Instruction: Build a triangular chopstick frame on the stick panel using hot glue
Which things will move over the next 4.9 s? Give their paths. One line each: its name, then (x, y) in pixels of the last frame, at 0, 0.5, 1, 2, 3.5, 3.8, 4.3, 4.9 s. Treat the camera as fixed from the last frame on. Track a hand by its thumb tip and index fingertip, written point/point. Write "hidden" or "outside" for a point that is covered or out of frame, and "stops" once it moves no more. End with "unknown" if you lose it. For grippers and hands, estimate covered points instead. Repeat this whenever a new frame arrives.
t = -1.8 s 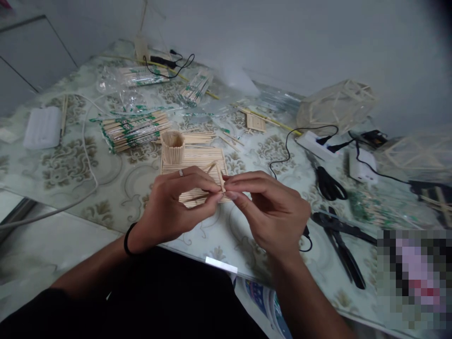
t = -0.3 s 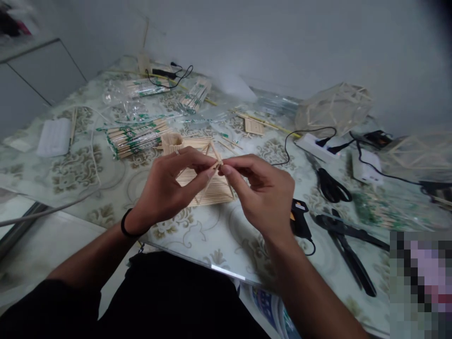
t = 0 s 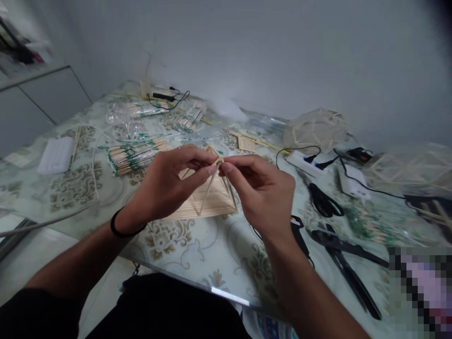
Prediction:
black hot glue gun: (298, 234) (298, 234) (298, 234) (328, 234) (274, 257) (282, 257) (287, 259) (280, 241)
left hand: (216, 171)/(221, 168) (218, 168)/(215, 162) (217, 210)/(223, 217) (178, 173)/(183, 178) (201, 220)/(194, 226) (200, 219)/(195, 226) (200, 219)/(195, 225) (203, 212)/(194, 218)
right hand: (223, 166)/(219, 166) (221, 169)/(218, 171) (243, 212)/(236, 212) (304, 242)/(310, 251) (246, 243)/(259, 257) (244, 250)/(265, 260) (251, 247)/(268, 261) (243, 235)/(262, 247)

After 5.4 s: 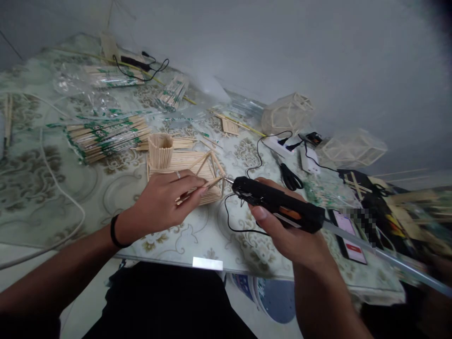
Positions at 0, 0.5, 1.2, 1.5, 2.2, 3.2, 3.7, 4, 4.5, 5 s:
black hot glue gun: (279, 203) (277, 201) (281, 201) (268, 206) (269, 205) (271, 218) (273, 214) (274, 210) (276, 206) (264, 203)
left hand: (204, 188)/(204, 190) (203, 186)/(204, 187) (203, 193)/(205, 197) (203, 195)/(204, 199) (201, 196)/(210, 198) (199, 201)/(205, 202) (200, 200)/(201, 206) (199, 200)/(200, 207) (199, 200)/(202, 205) (199, 201)/(204, 202)
right hand: (244, 204)/(259, 213) (243, 200)/(257, 211) (254, 205)/(258, 214) (246, 212)/(255, 216) (250, 210)/(257, 214) (253, 233)/(260, 218) unknown

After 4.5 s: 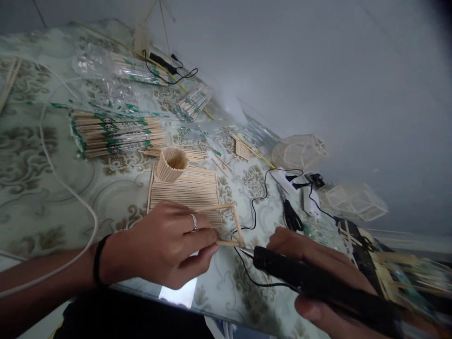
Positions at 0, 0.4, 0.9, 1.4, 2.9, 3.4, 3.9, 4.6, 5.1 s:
stick panel with cup and triangular frame: (184, 195) (184, 195) (184, 195) (184, 195) (179, 200) (170, 193) (173, 188) (174, 197) (178, 196)
black hot glue gun: (318, 285) (285, 263) (263, 248) (272, 229) (253, 228) stops
left hand: (212, 241)/(213, 246) (211, 242)/(216, 243) (215, 236)/(219, 241) (197, 224)/(205, 228) (166, 248)/(151, 240) (192, 235)/(179, 229) (183, 233)/(174, 228) (175, 237)/(176, 219) (181, 240)/(174, 217)

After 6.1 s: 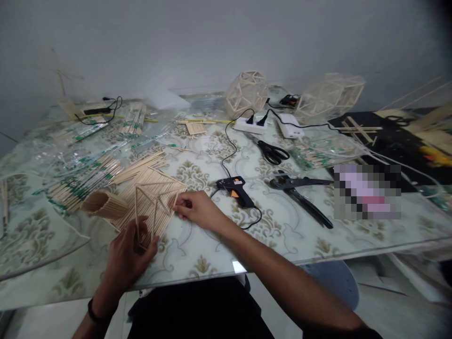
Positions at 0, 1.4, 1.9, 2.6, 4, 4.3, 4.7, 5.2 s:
short chopstick piece: (174, 203) (181, 201) (177, 202) (177, 199) (169, 195) (172, 195) (171, 196) (166, 197)
left hand: (157, 234)/(147, 221) (156, 235)/(148, 225) (155, 235)/(148, 226) (155, 236)/(148, 226) (143, 238)/(142, 225) stops
right hand: (171, 211)/(176, 214) (175, 207)/(178, 212) (174, 208)/(176, 213) (174, 199)/(180, 209) (177, 195)/(174, 195) (178, 193)/(181, 194) (177, 194)/(183, 194) (175, 195)/(175, 197)

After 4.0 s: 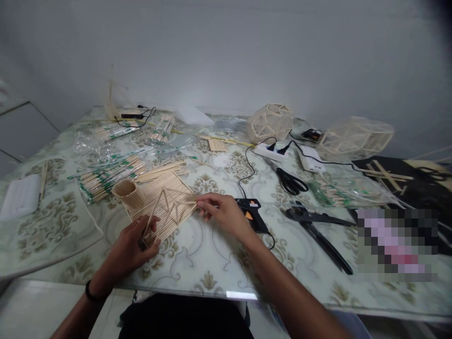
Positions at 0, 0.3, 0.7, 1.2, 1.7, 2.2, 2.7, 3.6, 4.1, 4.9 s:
stick panel with cup and triangular frame: (161, 204) (162, 203) (161, 204) (161, 207) (160, 206) (171, 205) (176, 204) stops
short chopstick piece: (189, 202) (191, 202) (189, 203) (186, 203) (187, 201) (196, 214) (195, 220) (194, 225) hidden hidden
right hand: (197, 203)/(193, 203) (198, 202)/(199, 203) (196, 202)/(200, 203) (196, 203)/(194, 204) (196, 205)/(192, 202) (204, 216)/(202, 218) (203, 223)/(204, 226) (202, 228)/(202, 226) (197, 230)/(196, 229) (201, 227)/(200, 227)

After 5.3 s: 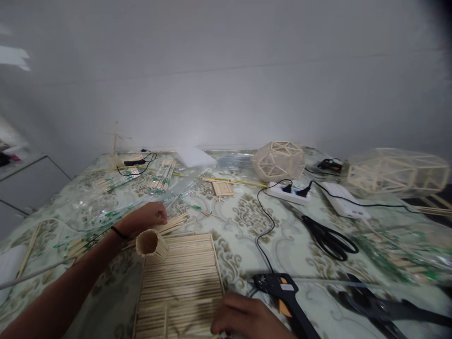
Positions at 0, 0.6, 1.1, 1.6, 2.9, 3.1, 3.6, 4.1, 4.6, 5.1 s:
short chopstick piece: hidden (199, 335) (199, 331) (200, 328) stops
short chopstick piece: hidden (132, 199) outside outside outside stops
left hand: (164, 222)/(163, 222) (143, 203)/(139, 204) outside outside outside outside outside outside outside outside
right hand: outside/(212, 338) outside outside outside outside outside outside outside outside outside

